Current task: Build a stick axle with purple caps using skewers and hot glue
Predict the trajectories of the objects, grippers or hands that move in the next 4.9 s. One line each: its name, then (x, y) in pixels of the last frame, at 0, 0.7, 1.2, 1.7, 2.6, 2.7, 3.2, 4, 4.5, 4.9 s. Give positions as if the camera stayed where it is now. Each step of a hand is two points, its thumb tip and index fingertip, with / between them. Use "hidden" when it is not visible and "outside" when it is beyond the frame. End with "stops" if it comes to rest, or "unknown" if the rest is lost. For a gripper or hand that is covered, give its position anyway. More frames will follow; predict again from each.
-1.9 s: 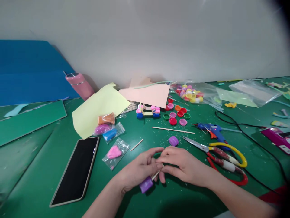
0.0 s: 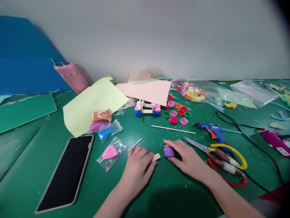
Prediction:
wooden skewer bundle with purple cap: (154, 159) (151, 161) (147, 162) (150, 161) (155, 161) (155, 160) (155, 162) (154, 161) (150, 160) (148, 160)
purple square cap: (169, 152) (164, 158) stops
left hand: (153, 160)/(155, 159) (154, 165)/(155, 157) (146, 174)/(145, 149) (152, 169)/(152, 157) (153, 162)/(151, 167) (153, 162)/(152, 167) (153, 163)/(152, 168) (153, 162)/(152, 166) (151, 161)/(152, 163) (150, 160)/(152, 162)
right hand: (168, 157)/(161, 142) (165, 162)/(156, 149) (166, 162)/(156, 148) (166, 162)/(156, 148) (165, 162)/(156, 150) (165, 163)/(156, 150) (165, 164)/(156, 150) (166, 165)/(157, 149) (213, 135)/(214, 131) (218, 138)/(219, 137)

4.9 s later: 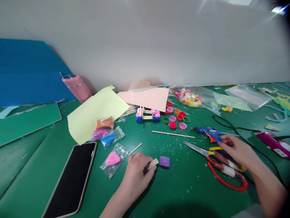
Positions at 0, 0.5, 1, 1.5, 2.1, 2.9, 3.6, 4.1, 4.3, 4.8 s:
blue hot glue gun: (212, 134) (215, 134) (206, 141) (188, 154) (186, 156) (187, 158) (188, 158) (189, 159) (189, 159) (187, 157)
left hand: (152, 165)/(154, 167) (151, 166)/(154, 167) (152, 166)/(153, 166) (154, 167)/(154, 166) (154, 168)/(154, 170) (154, 165)/(154, 173) stops

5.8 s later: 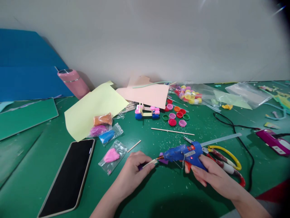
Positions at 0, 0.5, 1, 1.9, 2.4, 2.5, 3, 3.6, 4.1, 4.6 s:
wooden skewer bundle with purple cap: (147, 165) (147, 165) (147, 165) (147, 162) (144, 160) (145, 160) (146, 162) (152, 168) (154, 169) (154, 170)
blue hot glue gun: (188, 154) (186, 153) (185, 154) (211, 141) (216, 135) stops
left hand: (153, 163)/(154, 170) (153, 163)/(154, 170) (153, 164)/(155, 168) (152, 162)/(154, 165) (150, 156)/(150, 165) (150, 156)/(150, 165) (150, 157)/(150, 170) (154, 164)/(152, 182) (154, 165)/(150, 184) (154, 165)/(148, 184)
right hand: (189, 166)/(187, 172) (188, 165)/(184, 170) (186, 165)/(183, 171) (212, 151)/(209, 155) unknown

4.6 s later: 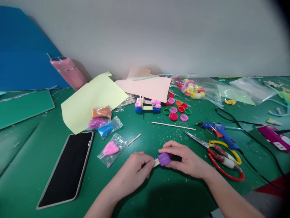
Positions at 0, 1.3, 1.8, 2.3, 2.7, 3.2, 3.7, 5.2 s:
wooden skewer bundle with purple cap: (154, 163) (147, 166) (147, 164) (147, 164) (148, 163) (152, 163) (153, 163) (149, 164)
left hand: (154, 159)/(148, 177) (146, 176)/(145, 163) (147, 169)/(147, 163) (144, 172)/(146, 158) (152, 170)/(152, 160) (152, 164)/(152, 164) (152, 164)/(153, 165) (153, 171)/(153, 155)

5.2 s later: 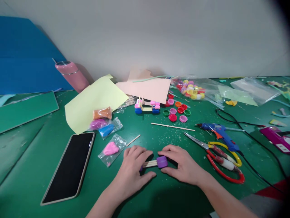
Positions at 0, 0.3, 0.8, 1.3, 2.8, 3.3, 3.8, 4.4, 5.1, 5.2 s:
wooden skewer bundle with purple cap: (148, 165) (146, 165) (146, 165) (146, 164) (145, 165) hidden hidden (146, 162) (152, 160) (152, 160)
left hand: (151, 171)/(152, 155) (136, 175)/(138, 153) (136, 168)/(140, 160) (137, 169)/(143, 165) (137, 172)/(142, 165) unknown

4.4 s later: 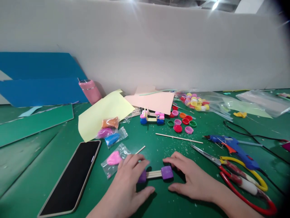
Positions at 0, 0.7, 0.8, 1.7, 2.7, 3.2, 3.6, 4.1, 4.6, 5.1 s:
wooden skewer bundle with purple cap: (150, 175) (157, 173) stops
left hand: (147, 186)/(149, 164) (155, 175)/(157, 177) (155, 175)/(157, 179) (156, 173)/(155, 176) (153, 175)/(152, 175) stops
right hand: (169, 190)/(161, 164) (167, 180)/(162, 170) (167, 180)/(162, 170) (163, 180)/(162, 174) stops

